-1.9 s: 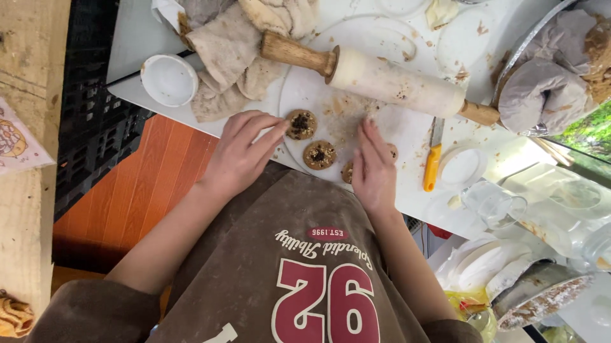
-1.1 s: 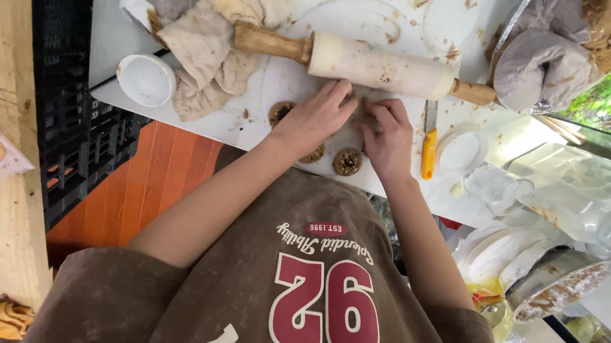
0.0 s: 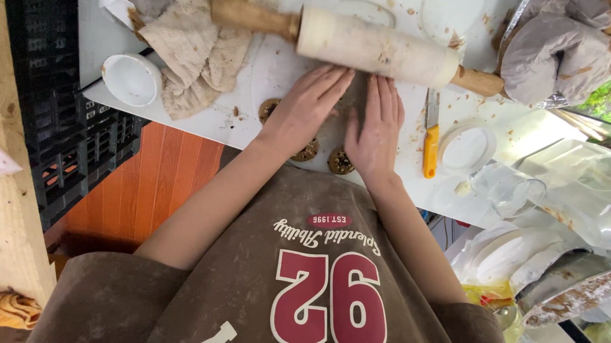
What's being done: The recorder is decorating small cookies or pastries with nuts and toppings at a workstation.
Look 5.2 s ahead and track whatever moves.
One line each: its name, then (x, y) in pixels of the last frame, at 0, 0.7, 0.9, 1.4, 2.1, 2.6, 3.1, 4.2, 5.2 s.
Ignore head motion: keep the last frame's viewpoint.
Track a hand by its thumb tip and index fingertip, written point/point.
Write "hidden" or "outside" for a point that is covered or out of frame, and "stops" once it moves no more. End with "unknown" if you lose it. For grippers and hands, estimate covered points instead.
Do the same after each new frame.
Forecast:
white rolling pin with wooden handles: (377, 48) (392, 26) stops
left hand: (332, 108)/(350, 69) (331, 113)/(354, 88) (333, 116)/(350, 85) (340, 121)/(350, 101) (355, 124)/(355, 108) (353, 109)/(341, 102) (327, 106)/(328, 101) (281, 112)/(265, 116) (289, 129)/(267, 123)
right hand: (358, 112)/(375, 76) (369, 137)/(364, 92) (373, 131)/(375, 103) (364, 118)/(368, 106) (420, 107)/(412, 111) (432, 122)/(415, 127) (425, 131)/(405, 133) (412, 135)/(394, 138) (389, 139)/(378, 139)

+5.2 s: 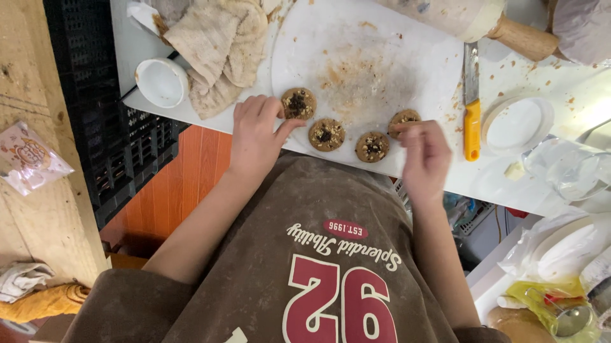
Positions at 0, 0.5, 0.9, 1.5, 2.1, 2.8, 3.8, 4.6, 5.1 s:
pinch of pale nut slivers: hidden hidden hidden hidden hidden hidden (414, 112) (397, 95) (404, 108)
left hand: (303, 124)/(279, 119) (287, 139)/(285, 105) (285, 142)/(283, 107) (285, 145)/(283, 102) outside outside (414, 105)/(419, 92) (396, 96)/(399, 85) (403, 114)/(408, 104)
right hand: (413, 128)/(401, 128) (321, 146)/(310, 114) (321, 146)/(311, 118) (434, 154)/(448, 147) (492, 158)/(504, 156) (492, 185)/(492, 177) (419, 123)/(418, 122) (452, 154)/(460, 149) (475, 138)/(481, 134)

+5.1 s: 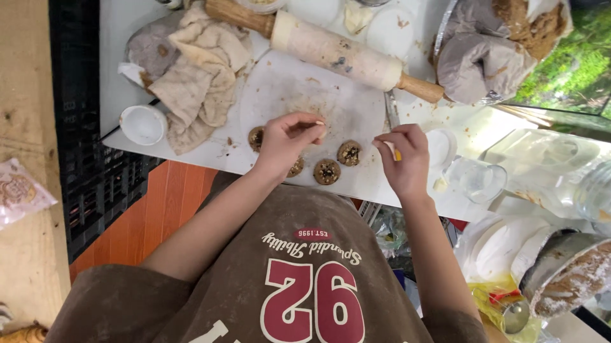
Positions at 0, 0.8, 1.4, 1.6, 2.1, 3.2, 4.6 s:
pinch of pale nut slivers: (320, 125) (334, 138) (340, 138) (333, 133) (290, 124) (288, 135) (319, 139)
left hand: (319, 128)/(323, 123) (330, 140)/(335, 133) (337, 140)/(342, 132) (331, 133)/(335, 127) (287, 125)/(291, 118) (286, 134)/(289, 128) (315, 140)/(319, 133)
right hand: (374, 143)/(377, 139) (344, 147)/(343, 140) (357, 146)/(353, 142) (363, 144)/(361, 139) (324, 138)/(329, 130) (358, 143)/(361, 138) (324, 151)/(325, 149)

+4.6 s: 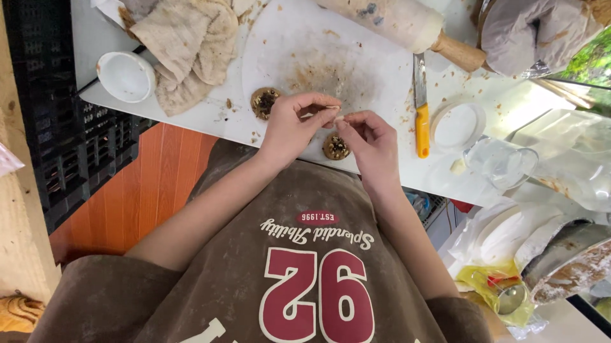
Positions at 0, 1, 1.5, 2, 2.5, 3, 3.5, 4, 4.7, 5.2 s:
pinch of pale nut slivers: (337, 112) (335, 121) (337, 130) (339, 137) (340, 139) hidden hidden hidden hidden hidden
left hand: (334, 114)/(339, 105) (333, 125)/(339, 115) (336, 140)/(342, 133) (336, 140)/(339, 133) (338, 141)/(337, 137) (335, 145)/(336, 140) (308, 136)/(311, 130) (271, 122)/(274, 115) (276, 120)/(282, 112) (279, 117)/(287, 109)
right hand: (341, 127)/(342, 124) (362, 148)/(369, 146) (343, 134)/(344, 126) (361, 155)/(366, 154) (354, 161)/(365, 157) (345, 147)/(349, 143) (339, 157)/(344, 149) (316, 148)/(318, 139) (313, 140)/(320, 131) (319, 137)/(322, 127)

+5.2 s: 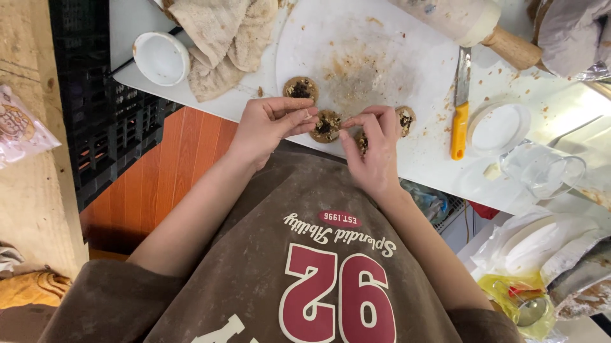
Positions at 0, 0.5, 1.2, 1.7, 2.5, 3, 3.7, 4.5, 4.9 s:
left hand: (304, 112)/(312, 104) (318, 121)/(327, 116) (301, 118)/(310, 112) (301, 119)/(312, 113) (285, 112)/(299, 107) (290, 115)/(301, 106) (307, 136)/(315, 121) outside outside
right hand: (344, 135)/(348, 125) (328, 133)/(333, 124) (345, 127)/(350, 122) (349, 125)/(347, 118) (336, 117)/(338, 111) (336, 117)/(339, 111) (359, 121)/(362, 115) (408, 157)/(404, 152) (402, 151)/(397, 146)

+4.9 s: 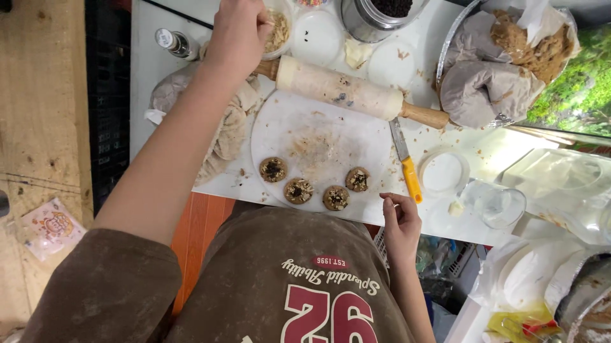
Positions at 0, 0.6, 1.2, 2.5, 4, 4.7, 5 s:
pinch of pale nut slivers: hidden (301, 86) (357, 179) (333, 184) (334, 188) (331, 190) (328, 189)
left hand: (266, 26)/(264, 22) (299, 78)/(304, 81) (353, 178)/(358, 179) (332, 190)/(332, 191) (333, 191)/(331, 190) (328, 193)/(327, 191) (327, 192)/(325, 189)
right hand: (387, 201)/(383, 197) (375, 194)/(372, 186) (361, 186)/(364, 177) (342, 184)/(341, 177) (377, 197)/(380, 195) (363, 170)/(367, 168) (371, 165)/(373, 164)

